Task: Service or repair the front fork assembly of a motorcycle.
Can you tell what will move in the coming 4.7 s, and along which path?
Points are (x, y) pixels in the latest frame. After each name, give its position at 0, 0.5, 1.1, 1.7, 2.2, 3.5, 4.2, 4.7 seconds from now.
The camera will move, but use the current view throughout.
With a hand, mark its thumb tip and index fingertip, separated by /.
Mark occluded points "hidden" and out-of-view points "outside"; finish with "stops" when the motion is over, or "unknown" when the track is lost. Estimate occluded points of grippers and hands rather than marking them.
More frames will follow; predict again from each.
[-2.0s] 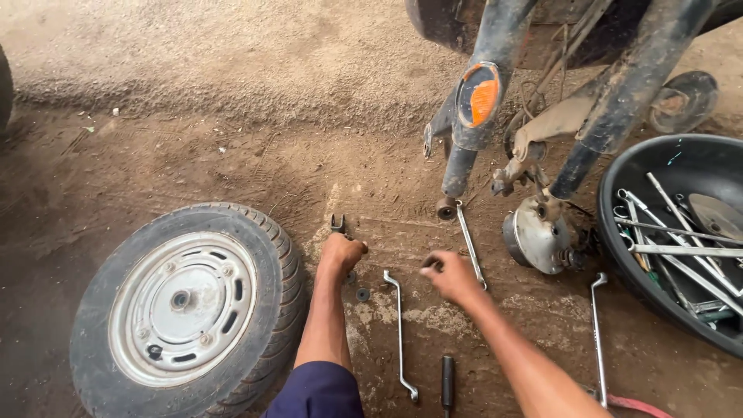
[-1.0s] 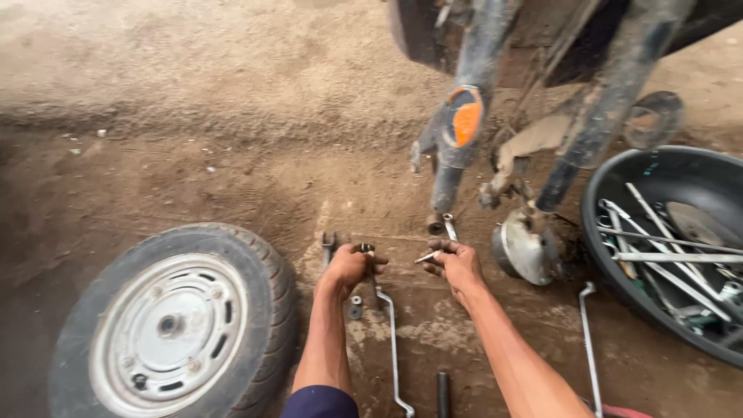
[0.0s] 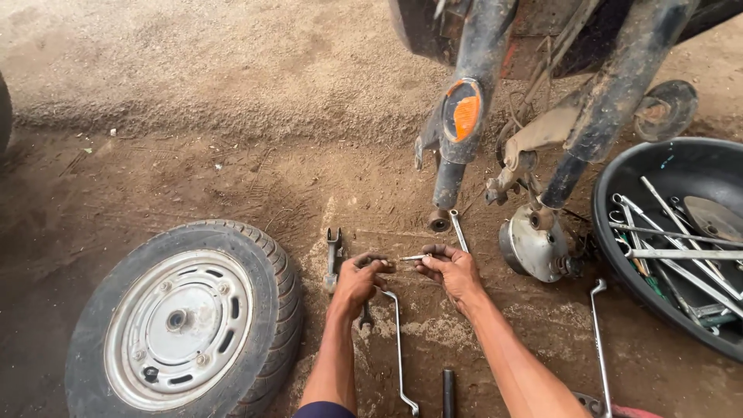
silver bolt: (413, 258) (406, 262) (399, 262) (403, 263) (385, 281) (363, 317) stops
dark open-ended spanner: (366, 309) (380, 308) (386, 309) (381, 311) hidden hidden hidden hidden
straight silver ring spanner: (461, 238) (461, 238) (461, 238) (461, 238) (461, 238) (540, 252) (616, 239) (644, 197)
left hand: (379, 263)/(385, 260) (384, 265)/(391, 260) (385, 264)/(391, 256) (385, 265)/(390, 256) (348, 266)/(364, 255) (524, 202)/(520, 206) (592, 198)/(573, 194) (600, 199)/(591, 201)
right hand: (427, 259)/(424, 250) (417, 259)/(416, 251) (412, 258)/(413, 252) (415, 255)/(418, 271) (395, 266)/(398, 296) (510, 265)/(505, 261) (555, 253)/(552, 265) (557, 224)/(550, 235)

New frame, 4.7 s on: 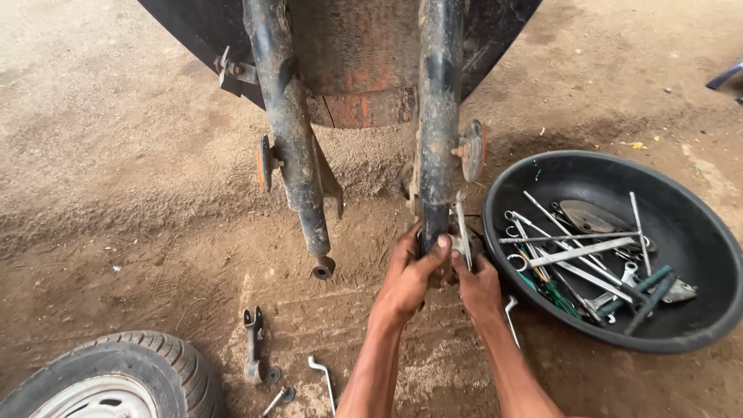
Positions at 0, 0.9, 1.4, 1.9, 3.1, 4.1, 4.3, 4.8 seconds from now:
dark open-ended spanner: hidden hidden hidden hidden hidden (364, 300) (364, 315) hidden
straight silver ring spanner: (464, 235) (432, 215) (433, 210) (448, 213) hidden (434, 242) (396, 292) (374, 252)
right hand: (453, 253)/(452, 264) (404, 239)/(408, 232) (402, 242)/(415, 252) (411, 246)/(412, 238) (403, 237)/(394, 240) (409, 258)/(406, 270) (402, 313)/(392, 332) (380, 277)/(369, 298)

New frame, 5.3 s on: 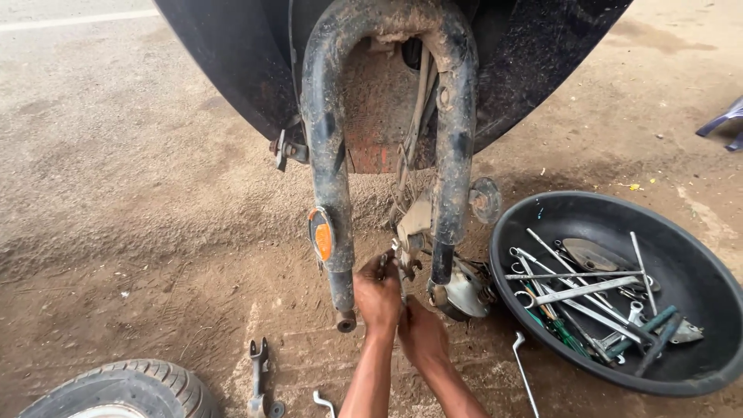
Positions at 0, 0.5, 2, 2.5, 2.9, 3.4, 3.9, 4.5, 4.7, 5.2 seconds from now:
straight silver ring spanner: (402, 284) (405, 263) (372, 289) (385, 305) hidden hidden hidden hidden hidden hidden
offset silver ring spanner: (326, 405) (326, 405) (326, 405) (454, 410) (513, 248) (494, 260) (492, 273) (499, 261) (499, 254) (507, 258)
left hand: (391, 264)/(390, 254) (395, 270)/(397, 247) (410, 249)/(377, 234) (405, 241)/(403, 240) (410, 240)/(412, 239) (420, 242)/(413, 235) (409, 242)/(408, 236) (414, 238)/(416, 236) stops
right hand: (405, 304)/(403, 314) (391, 304)/(391, 310) (384, 417)/(388, 399) outside/(473, 416) (513, 267)/(514, 249) (480, 263)/(476, 253) (472, 259)/(463, 255) (478, 266)/(481, 265) (484, 262)/(478, 243) (488, 262)/(481, 243)

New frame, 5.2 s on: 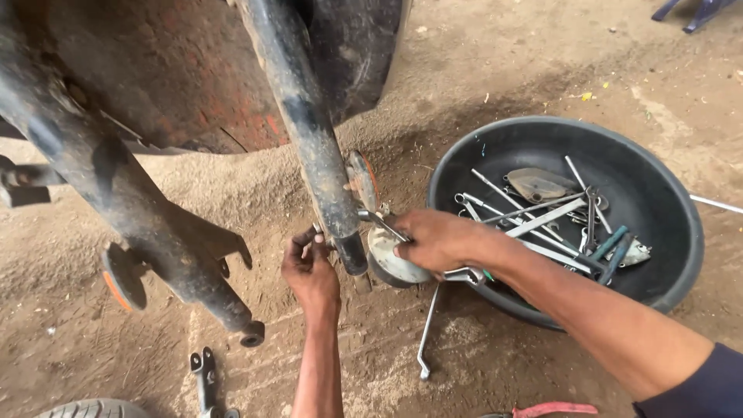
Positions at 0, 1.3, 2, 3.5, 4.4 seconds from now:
offset silver ring spanner: (416, 245) (408, 275) (382, 270) (404, 233) (387, 272)
right hand: (397, 254)/(392, 228) (416, 230)/(456, 211) (391, 301)/(400, 267) (404, 239)/(418, 249) (388, 299)/(388, 277)

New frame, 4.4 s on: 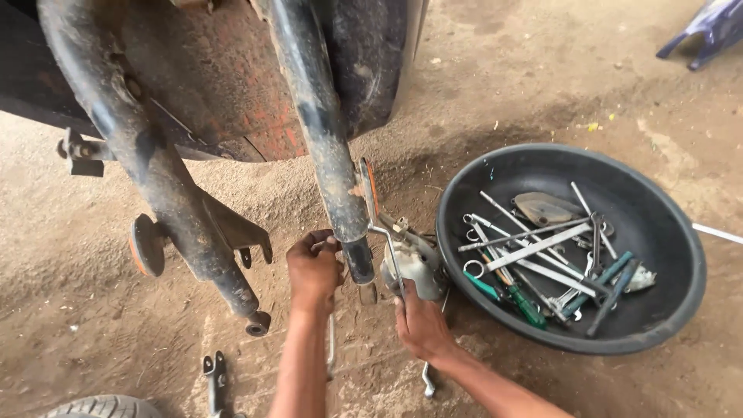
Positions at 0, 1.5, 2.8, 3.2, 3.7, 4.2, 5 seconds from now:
straight silver ring spanner: (331, 331) (344, 327) hidden (334, 306) (320, 316) (326, 265) (334, 300)
offset silver ring spanner: (397, 273) (403, 217) (409, 257) (405, 240) (419, 257) (407, 252) (402, 269)
left hand: (332, 235)/(335, 236) (328, 249)/(324, 232) (324, 258)/(317, 235) (317, 244)/(311, 230) (321, 243)/(323, 242) (322, 250)/(318, 236) (317, 245)/(320, 242)
right hand: (398, 299)/(398, 279) (409, 229)/(421, 222) (425, 276)/(420, 252) (399, 259)/(409, 263) (413, 280)/(419, 293) (407, 269)/(425, 280) (399, 283)/(415, 300)

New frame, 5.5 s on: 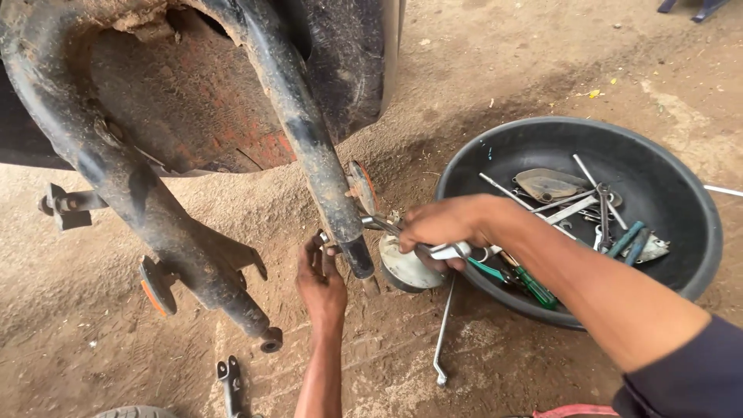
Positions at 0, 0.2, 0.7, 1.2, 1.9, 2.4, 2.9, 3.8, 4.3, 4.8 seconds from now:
straight silver ring spanner: (325, 246) (327, 249) (348, 314) (326, 246) (352, 327) (321, 246) (325, 244) (320, 244) (324, 257) (336, 328)
offset silver ring spanner: (412, 239) (415, 265) (428, 266) (423, 261) (407, 284) (421, 267) (417, 261) (408, 240) (411, 249) (422, 277)
left hand: (329, 253)/(320, 235) (319, 250)/(321, 239) (326, 251)/(324, 247) (328, 255)/(318, 237) (327, 249)/(327, 246) (321, 249)/(321, 239) (322, 253)/(320, 241) (321, 250)/(319, 241) (318, 252)/(318, 247) (320, 252)/(326, 253)
right hand: (406, 249)/(411, 251) (410, 280)/(412, 277) (425, 285)/(420, 284) (421, 278)/(414, 254) (405, 312)/(411, 310) (425, 281)/(422, 274) (424, 276)/(414, 246) (405, 261)/(405, 239) (413, 273)/(414, 248) (420, 295)/(417, 281)

